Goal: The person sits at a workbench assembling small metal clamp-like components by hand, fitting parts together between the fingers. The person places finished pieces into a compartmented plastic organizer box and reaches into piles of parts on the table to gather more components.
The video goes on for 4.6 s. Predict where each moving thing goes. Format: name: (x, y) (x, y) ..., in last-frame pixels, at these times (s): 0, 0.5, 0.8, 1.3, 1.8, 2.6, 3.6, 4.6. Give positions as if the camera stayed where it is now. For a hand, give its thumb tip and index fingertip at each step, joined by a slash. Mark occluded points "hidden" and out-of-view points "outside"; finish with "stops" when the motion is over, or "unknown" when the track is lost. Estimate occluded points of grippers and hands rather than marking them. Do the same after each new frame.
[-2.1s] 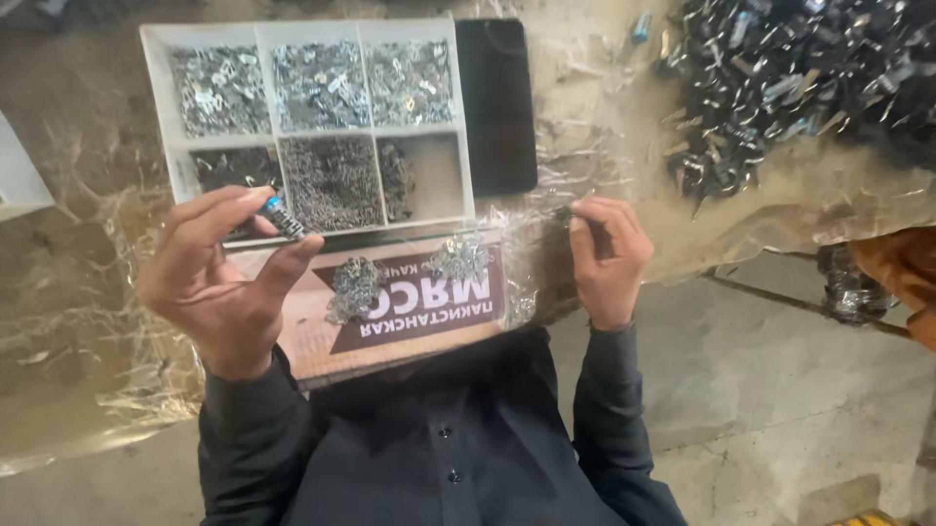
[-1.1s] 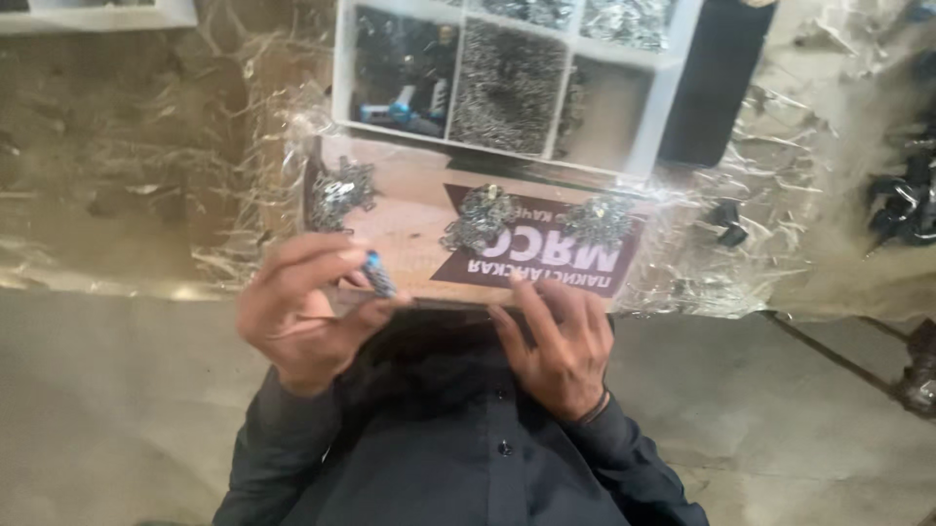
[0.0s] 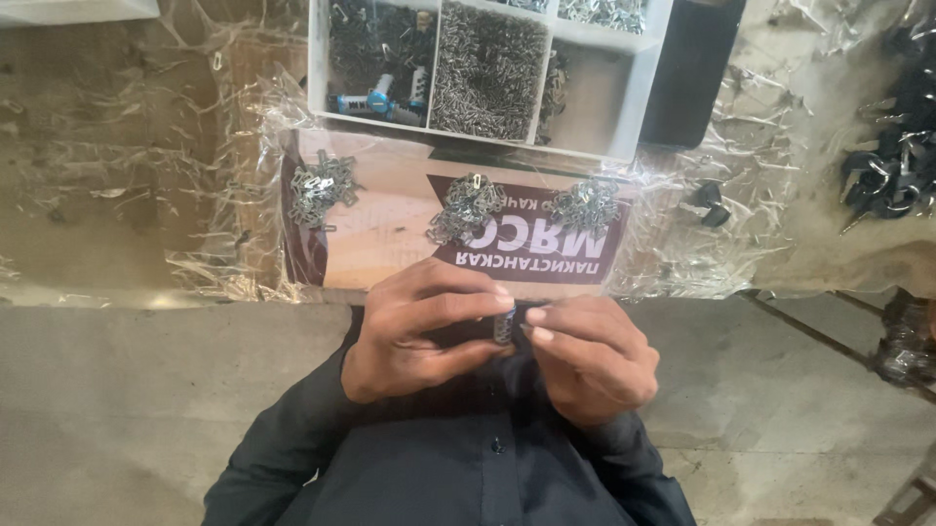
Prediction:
slotted metal lock cylinder with blue cap: (503, 324) (518, 321) (527, 319) (532, 317) (532, 321) (524, 313) (529, 306) (338, 300)
left hand: (498, 347)/(503, 300) (504, 344)/(519, 305) (522, 342)/(531, 298) (527, 340)/(537, 295) (529, 343)/(535, 301) (518, 334)/(525, 293) (524, 325)/(527, 285) (360, 321)/(313, 287)
right hand: (525, 323)/(540, 324) (531, 319)/(538, 305) (568, 281)/(600, 257) (545, 298)/(591, 267) (548, 308)/(549, 294) (595, 234)/(602, 227) (537, 316)/(543, 306) (394, 288)/(385, 237)

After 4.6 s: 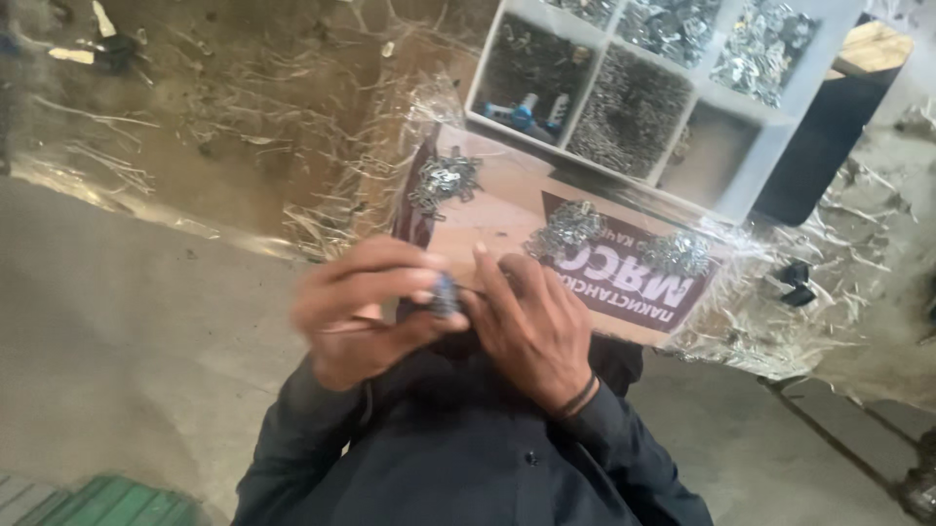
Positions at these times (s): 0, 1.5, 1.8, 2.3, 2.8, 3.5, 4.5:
slotted metal lock cylinder with blue cap: (443, 295) (542, 348) (549, 344) (559, 343) (571, 344) (594, 351) (611, 363)
left hand: (454, 319)/(428, 278) (528, 364)/(544, 322) (538, 363)/(553, 323) (541, 361)/(561, 324) (557, 365)/(569, 328) (583, 374)/(605, 332) (591, 379)/(621, 343)
right hand: (474, 296)/(485, 248) (551, 349)/(569, 342) (552, 352)/(568, 347) (554, 364)/(563, 354) (565, 355)/(582, 338) (591, 343)/(657, 308) (617, 385)/(636, 383)

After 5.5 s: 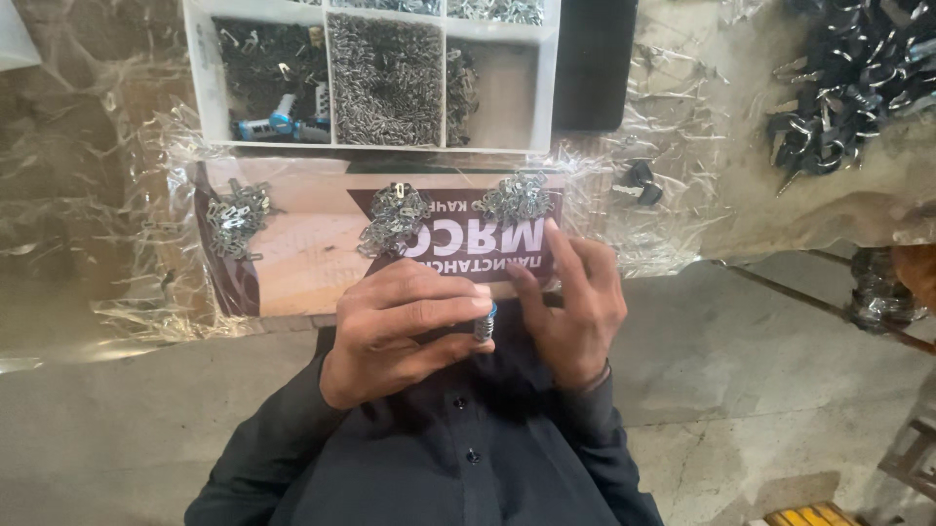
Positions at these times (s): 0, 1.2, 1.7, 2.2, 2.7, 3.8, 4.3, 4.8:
slotted metal lock cylinder with blue cap: (484, 323) (487, 331) (492, 341) (493, 332) (491, 339) (364, 301) (441, 320) (458, 329)
left hand: (482, 345)/(483, 303) (479, 352)/(485, 307) (482, 356)/(490, 314) (481, 351)/(490, 313) (485, 358)/(487, 327) (383, 322)/(345, 282) (442, 340)/(433, 300) (458, 350)/(449, 304)
right hand: (513, 265)/(552, 225) (507, 341)/(518, 336) (502, 336)/(515, 340) (497, 349)/(506, 336) (507, 343)/(512, 316) (415, 305)/(420, 256) (509, 302)/(512, 298) (480, 333)/(498, 328)

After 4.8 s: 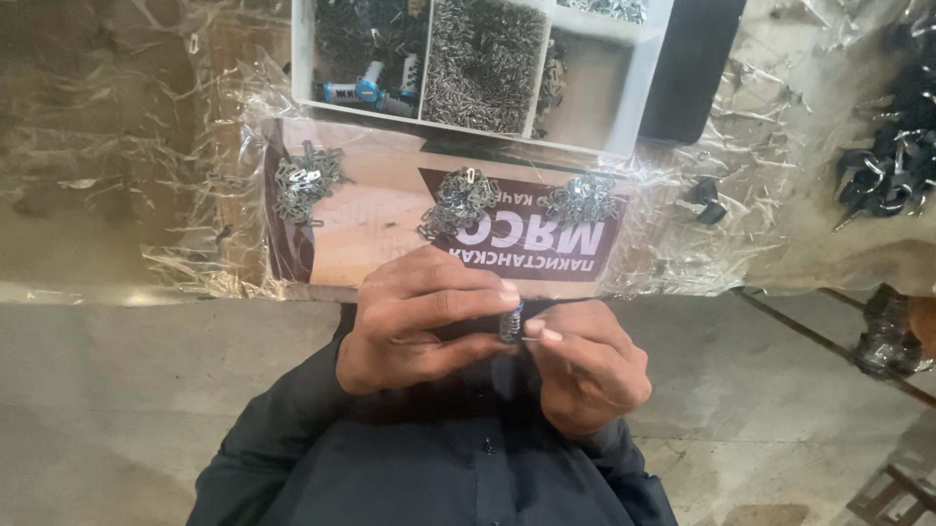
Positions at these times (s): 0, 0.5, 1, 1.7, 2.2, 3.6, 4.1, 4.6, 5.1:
slotted metal lock cylinder with blue cap: (510, 321) (518, 322) (519, 291) (525, 286) (517, 289) hidden hidden hidden hidden
black-headed keys on a ring: (705, 200) (705, 200) (705, 200) (649, 266) (579, 285) hidden hidden hidden hidden
slotted metal lock cylinder with blue cap: (369, 80) (369, 80) (369, 80) (369, 80) (369, 80) (369, 80) (369, 80) (367, 78) (429, 104)
left hand: (504, 343)/(508, 296) (508, 339)/(515, 295) (493, 300)/(511, 280) (507, 294)/(519, 269) (504, 299)/(514, 274) (424, 277)/(355, 219) (361, 191)/(263, 120) (372, 94)/(363, 69) (386, 86)/(406, 48)
right hand: (524, 328)/(548, 326) (535, 323)/(548, 295) (703, 225)/(738, 203) (660, 289)/(671, 282) (570, 296)/(579, 271) (578, 250)/(593, 180) (529, 334)/(534, 268) (483, 525)/(514, 497) (528, 157)/(574, 101)

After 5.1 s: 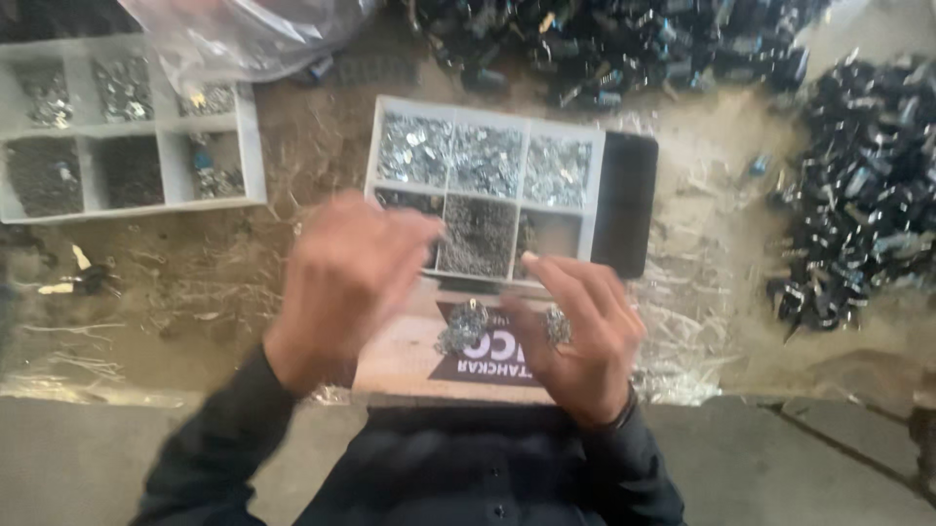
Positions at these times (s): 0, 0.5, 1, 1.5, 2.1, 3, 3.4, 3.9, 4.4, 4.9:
slotted metal lock cylinder with blue cap: (442, 265) (491, 289) (456, 234) (471, 245) (477, 252) (478, 262) (477, 263) (480, 265) (482, 268) (470, 249)
left hand: (415, 253)/(428, 232) (493, 307)/(489, 268) (459, 256)/(452, 210) (477, 266)/(467, 226) (475, 268)/(480, 237) (480, 278)/(479, 245) (482, 282)/(476, 247) (480, 282)/(479, 252) (480, 282)/(482, 251) (475, 267)/(467, 231)
right hand: (511, 296)/(537, 260) (502, 307)/(515, 300) (476, 243)/(478, 228) (496, 258)/(495, 249) (497, 269)/(497, 254) (497, 271)/(497, 262) (504, 281)/(500, 273) (502, 278)/(501, 272) (505, 280)/(504, 272) (496, 258)/(504, 230)

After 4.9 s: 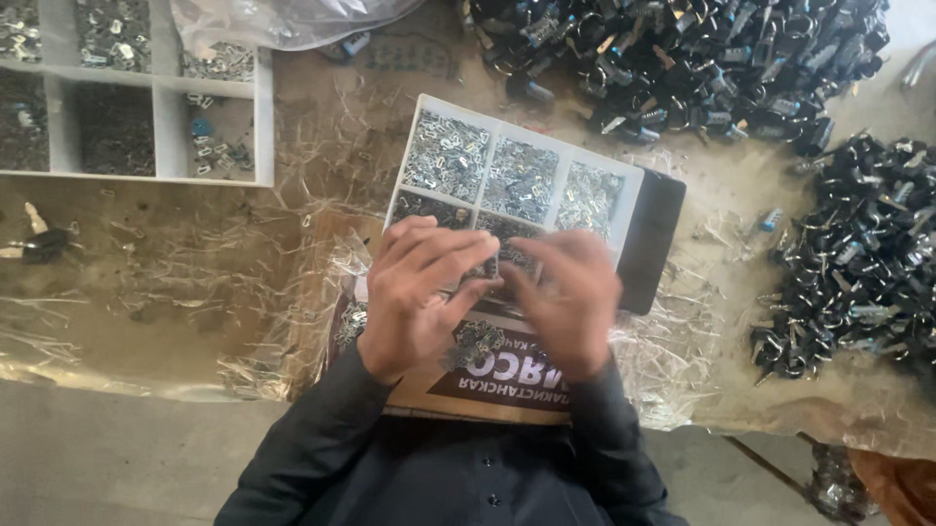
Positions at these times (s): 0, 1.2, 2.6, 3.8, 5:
slotted metal lock cylinder with blue cap: (491, 264) (502, 276) (504, 274) (497, 269) (508, 280)
left hand: (488, 279)/(490, 244) (497, 288)/(503, 255) (496, 288)/(501, 253) (496, 287)/(494, 248) (496, 294)/(505, 257)
right hand: (506, 269)/(520, 243) (528, 266)/(539, 264) (514, 276)/(513, 265) (515, 249)/(520, 241) (515, 289)/(519, 278)

